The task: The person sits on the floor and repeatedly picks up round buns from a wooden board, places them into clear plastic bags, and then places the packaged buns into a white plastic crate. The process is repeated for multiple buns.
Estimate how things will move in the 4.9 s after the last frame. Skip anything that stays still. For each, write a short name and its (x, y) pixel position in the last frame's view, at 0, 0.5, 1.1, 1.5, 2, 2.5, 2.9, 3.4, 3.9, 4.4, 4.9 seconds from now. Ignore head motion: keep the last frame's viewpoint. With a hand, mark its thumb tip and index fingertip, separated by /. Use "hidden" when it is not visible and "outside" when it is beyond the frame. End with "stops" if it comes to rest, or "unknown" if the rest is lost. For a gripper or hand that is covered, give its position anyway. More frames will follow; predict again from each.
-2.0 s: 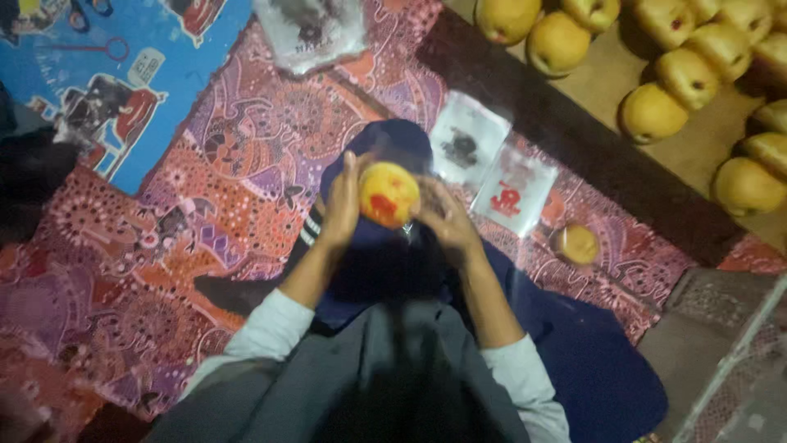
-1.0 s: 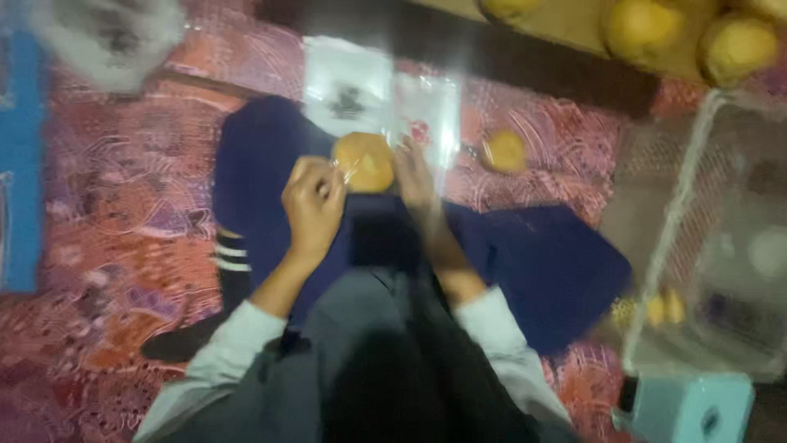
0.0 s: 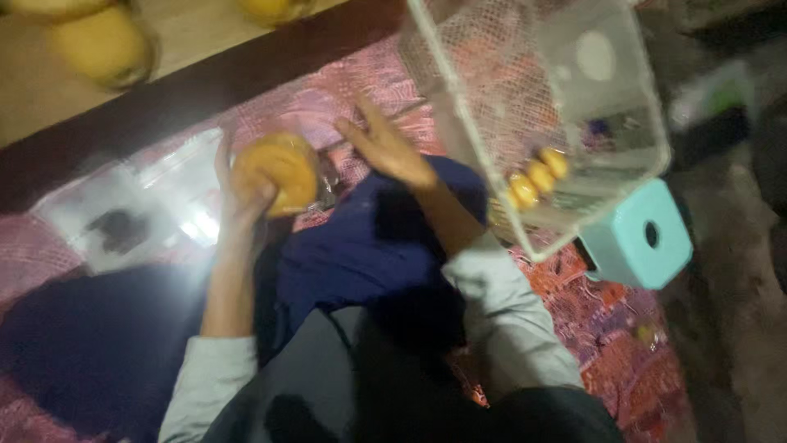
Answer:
round yellow bun in clear bag: (277, 174) (619, 129) (583, 150) (545, 163) stops
round yellow bun in clear bag: (295, 187) (594, 141) (555, 164) (533, 168) stops
round yellow bun: hidden hidden hidden hidden outside outside outside (113, 22) outside outside outside
clear plastic bag with red logo: hidden hidden hidden (165, 187) (55, 232) outside outside outside outside outside outside
left hand: (269, 194)/(238, 142) (337, 159)/(315, 133) (178, 197)/(160, 182) (137, 178)/(132, 176) (80, 207)/(15, 178) (30, 230)/outside outside outside outside (77, 267)/(38, 264) outside
right hand: (340, 138)/(345, 96) (608, 143)/(639, 112) (534, 174)/(537, 158) (460, 128)/(448, 128) (123, 195)/(121, 187) (63, 229)/outside outside (182, 40)/outside outside outside outside

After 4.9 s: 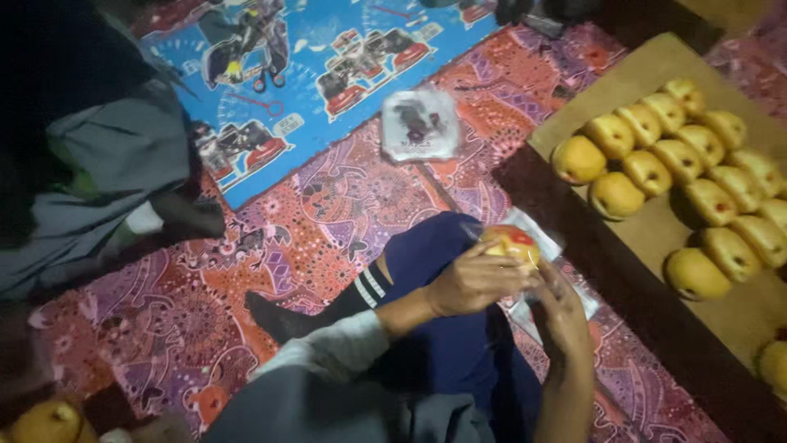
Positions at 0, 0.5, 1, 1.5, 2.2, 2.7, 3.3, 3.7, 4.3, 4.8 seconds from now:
round yellow bun: (509, 249) (434, 264) (457, 248) (456, 271) (579, 349) (587, 367) stops
clear plastic bag with red logo: (509, 244) (431, 261) (456, 250) (451, 271) (575, 349) (587, 367) stops
round yellow bun: outside outside outside outside outside outside outside outside outside (675, 291)
clear plastic bag with red logo: hidden hidden hidden hidden (548, 306) (550, 303) (604, 279) (690, 277) (647, 241) (656, 282)
left hand: (511, 280)/(525, 265) (432, 250)/(439, 244) (448, 265)/(456, 255) (438, 243)/(439, 249) (547, 298)/(553, 278) (553, 294)/(562, 273) (594, 297)/(597, 258) (703, 262)/(704, 235) (651, 212)/(673, 216) (648, 296)/(646, 275)
right hand: (531, 271)/(528, 248) (453, 261)/(453, 246) (462, 307)/(473, 269) (490, 263)/(480, 265) (593, 345)/(595, 340) (555, 305)/(554, 297) (598, 292)/(635, 278) (729, 326)/(737, 315) outside (647, 304)/(686, 297)

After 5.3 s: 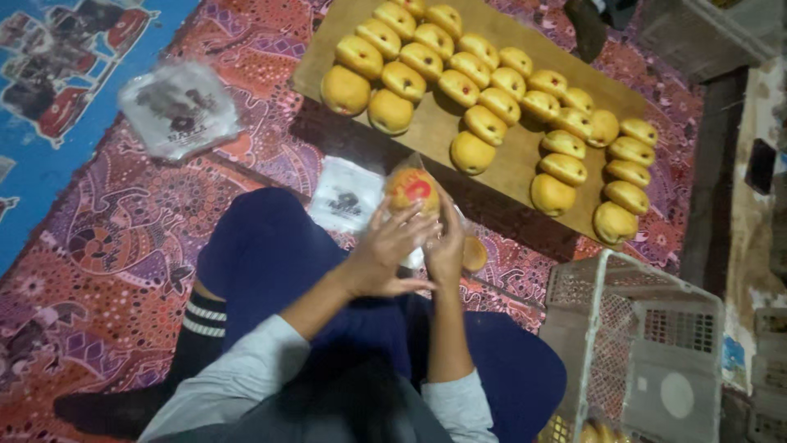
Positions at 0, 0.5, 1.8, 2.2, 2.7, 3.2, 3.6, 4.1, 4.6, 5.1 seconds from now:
round yellow bun: (413, 194) (277, 277) (298, 262) (299, 226) (425, 243) (452, 252) (472, 259) stops
clear plastic bag with red logo: (413, 188) (282, 263) (298, 257) (299, 229) (424, 245) (450, 254) (469, 260) stops
round yellow bun: (603, 128) hidden hidden hidden hidden hidden hidden hidden (610, 102) (472, 147)
clear plastic bag with red logo: hidden hidden hidden hidden hidden (404, 234) (418, 217) (446, 199) (428, 145) (456, 161)
left hand: (423, 269)/(430, 240) (256, 237)/(272, 236) (239, 235)/(277, 234) (260, 249)/(264, 256) (400, 247)/(396, 242) (412, 232)/(416, 222) (414, 200)/(411, 177) (448, 185)/(441, 174) (402, 119)/(426, 122) (403, 124)/(429, 112)
right hand: (421, 216)/(434, 188) (304, 254)/(318, 254) (317, 251)/(304, 237) (342, 233)/(344, 247) (447, 233)/(435, 233) (456, 221)/(479, 212) (440, 211)/(444, 200) (448, 226)/(448, 214) (597, 134)/(633, 125) (450, 202)/(477, 166)

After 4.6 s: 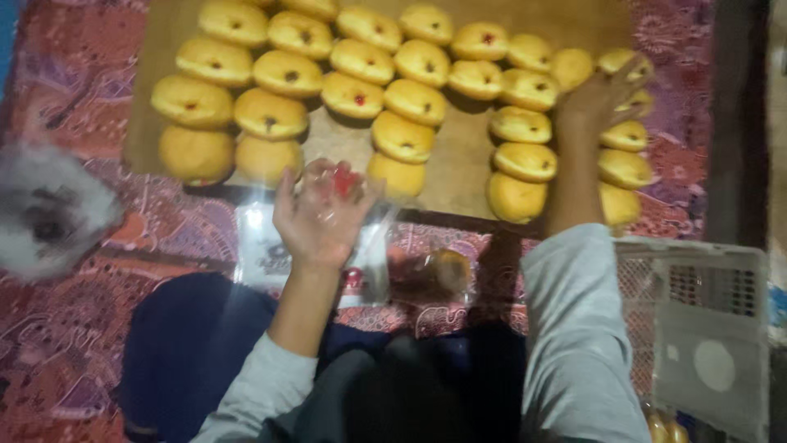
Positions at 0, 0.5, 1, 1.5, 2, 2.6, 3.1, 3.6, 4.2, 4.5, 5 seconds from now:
round yellow bun: (449, 271) (449, 271) (449, 271) (449, 271) (449, 271) (449, 271) (449, 271) (449, 271) (449, 271) (454, 276) (464, 284)
clear plastic bag with red logo: (445, 271) (445, 271) (445, 271) (445, 271) (445, 271) (445, 271) (445, 271) (445, 271) (445, 271) (451, 275) (461, 284)
round yellow bun: (571, 69) (373, 218) (248, 312) (124, 411) (181, 382) (206, 378) (180, 362) (183, 332) (244, 365) (446, 300) (456, 294)
clear plastic bag with red logo: (334, 194) (373, 212) (256, 312) (131, 396) (187, 376) (204, 371) (180, 362) (181, 334) (241, 364) (442, 299) (454, 293)
left hand: (290, 170)/(324, 167) (286, 185)/(321, 155) (280, 371)/(270, 343) (103, 388)/(121, 372) (149, 383)/(160, 370) (153, 356)/(181, 347) (125, 347)/(141, 353) (102, 374)/(122, 378) (213, 374)/(214, 386) (413, 306)/(410, 305) (451, 265)/(450, 260)
right hand: (569, 93)/(612, 72) (378, 266)/(405, 208) (293, 318)/(298, 273) (132, 413)/(140, 405) (231, 321)/(232, 302) (244, 332)/(245, 316) (212, 351)/(202, 329) (246, 320)/(247, 324) (348, 341)/(345, 338) (455, 288)/(443, 279) (484, 284)/(468, 270)

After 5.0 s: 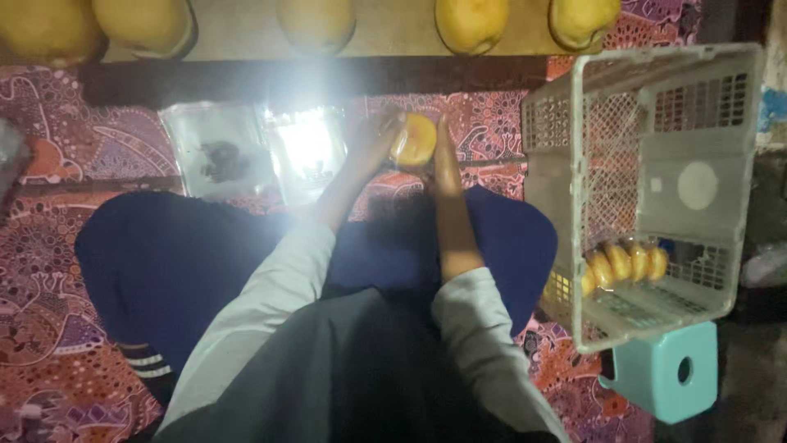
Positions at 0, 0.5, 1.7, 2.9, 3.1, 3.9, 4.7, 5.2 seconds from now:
round yellow bun: (401, 141) (436, 137) (557, 221) (564, 214) (565, 229) (536, 205) (539, 213) hidden
clear plastic bag with red logo: (400, 142) (433, 138) (552, 217) (557, 209) (559, 220) (530, 201) (532, 210) hidden
round yellow bun: (414, 139) (471, 139) (583, 233) (591, 226) (594, 222) (564, 218) (572, 230) (639, 246)
clear plastic bag with red logo: (412, 139) (463, 138) (576, 227) (584, 220) (588, 217) (558, 217) (565, 225) (639, 246)
left hand: (402, 105)/(402, 101) (422, 130)/(414, 109) (518, 233)/(527, 224) (527, 226)/(528, 216) (520, 229)/(520, 221) (509, 221)/(515, 215) (492, 243)/(493, 239) (223, 230)/(203, 228)
right hand: (442, 118)/(426, 109) (498, 138)/(455, 121) (601, 225)/(558, 191) (607, 218)/(565, 186) (609, 216)/(569, 184) (578, 208)/(539, 179) (584, 213)/(544, 185) (625, 244)/(662, 229)

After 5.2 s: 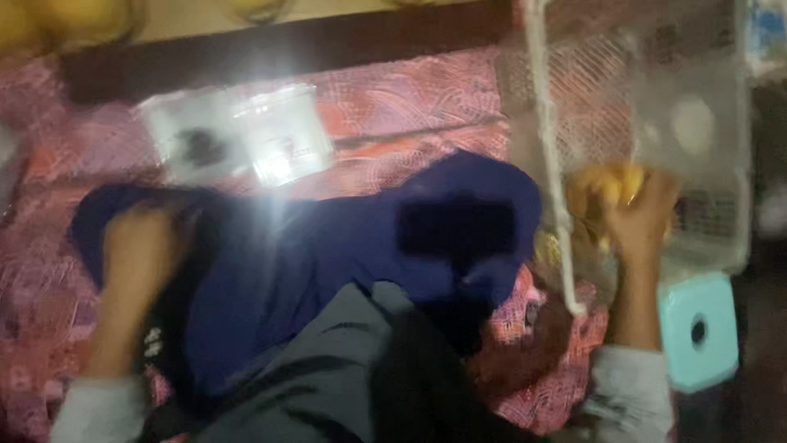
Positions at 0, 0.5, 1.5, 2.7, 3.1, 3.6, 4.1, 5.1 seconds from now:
round yellow bun: (611, 187) (580, 188) (513, 190) (513, 190) (513, 190) hidden hidden hidden
clear plastic bag with red logo: (611, 187) (580, 188) (513, 190) (513, 190) (513, 190) hidden hidden hidden
round yellow bun: hidden hidden outside outside outside outside outside (20, 348)
clear plastic bag with red logo: hidden (249, 126) (192, 151) (68, 63) (76, 102) (45, 280) (72, 351) (114, 293)
left hand: (197, 225)/(179, 226) (238, 120)/(226, 99) (177, 129)/(162, 112) outside/(7, 14) (170, 160)/(69, 157) (34, 309)/(16, 299) (46, 313)/(65, 296) (69, 284)/(86, 274)
right hand: (602, 191)/(636, 169) (487, 139)/(496, 113) (208, 135)/(180, 104) (137, 125)/(114, 52) (132, 130)/(123, 80) (88, 269)/(66, 248) (30, 345)/outside (123, 261)/(103, 246)

